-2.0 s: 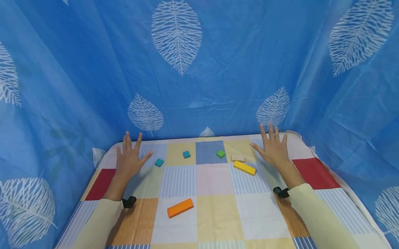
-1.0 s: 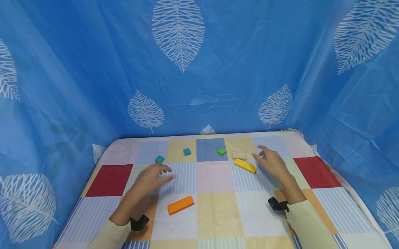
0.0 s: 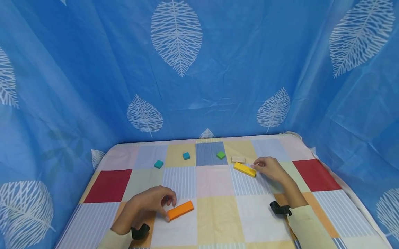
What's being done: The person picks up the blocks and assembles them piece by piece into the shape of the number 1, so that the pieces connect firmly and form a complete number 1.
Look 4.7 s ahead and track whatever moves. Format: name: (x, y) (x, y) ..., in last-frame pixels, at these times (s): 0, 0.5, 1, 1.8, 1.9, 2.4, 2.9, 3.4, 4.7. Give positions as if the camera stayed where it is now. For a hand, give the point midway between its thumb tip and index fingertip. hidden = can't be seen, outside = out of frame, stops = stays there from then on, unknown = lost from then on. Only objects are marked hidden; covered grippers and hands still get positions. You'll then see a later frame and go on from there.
long orange block: (181, 210) (185, 207) (193, 200) (193, 201) (194, 201) (194, 201) (195, 200) (199, 200) (209, 201)
long yellow block: (245, 169) (244, 171) (243, 173) (241, 174) (240, 174) (240, 174) (240, 174) (240, 174) (222, 176)
left hand: (173, 214) (177, 211) (186, 203) (186, 202) (186, 203) (189, 204) (191, 203) (194, 203) (203, 205)
right hand: (254, 167) (252, 173) (247, 175) (243, 172) (243, 172) (242, 173) (242, 175) (241, 175) (224, 177)

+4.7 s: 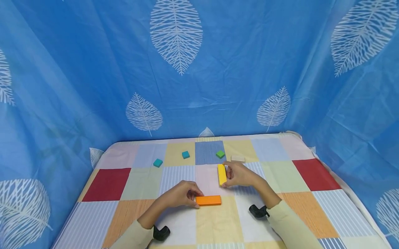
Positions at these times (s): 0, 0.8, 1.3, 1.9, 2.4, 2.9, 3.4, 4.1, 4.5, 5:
long yellow block: (222, 175) (222, 177) (221, 177) (217, 179) (214, 181) (210, 183) stops
right hand: (223, 176) (222, 173) (221, 173) (217, 175) (214, 176) (211, 179) stops

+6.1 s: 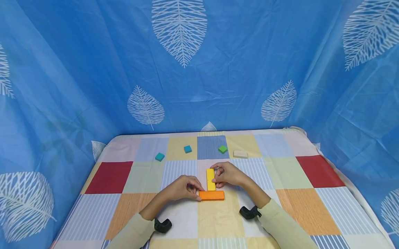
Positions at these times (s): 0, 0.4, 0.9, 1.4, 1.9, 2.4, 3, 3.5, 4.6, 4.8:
short plain wooden block: (241, 154) (241, 154) (241, 154) (241, 154) (241, 154) (239, 154) (238, 156) (236, 156) stops
right hand: (212, 175) (213, 174) (222, 164) (235, 154) (245, 148) (247, 152) (243, 155) (240, 156) stops

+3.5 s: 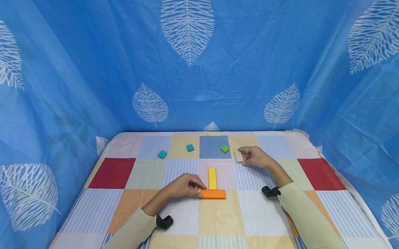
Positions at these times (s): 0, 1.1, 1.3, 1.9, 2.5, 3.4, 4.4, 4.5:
short plain wooden block: (238, 156) (238, 157) (236, 157) (230, 158) (220, 159) (217, 159) stops
right hand: (242, 157) (241, 157) (240, 157) (233, 158) (223, 159) (220, 160) stops

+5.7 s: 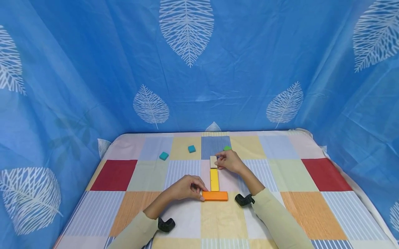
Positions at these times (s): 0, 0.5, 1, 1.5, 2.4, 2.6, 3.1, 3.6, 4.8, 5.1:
right hand: (216, 160) (216, 160) (216, 161) (216, 161) (222, 153) (226, 149) (233, 144) (230, 147) (228, 149) (228, 150)

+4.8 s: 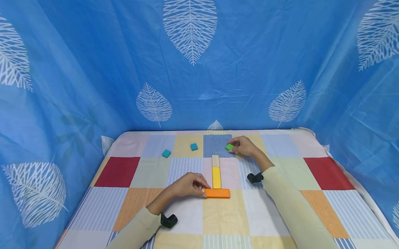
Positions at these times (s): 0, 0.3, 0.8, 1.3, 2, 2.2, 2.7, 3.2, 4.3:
small green square block: (229, 147) (230, 147) (230, 147) (226, 147) (220, 147) (220, 147) (218, 148) (217, 149) (215, 151)
right hand: (230, 148) (230, 148) (231, 148) (227, 148) (220, 148) (220, 148) (220, 146) (219, 147) (217, 149)

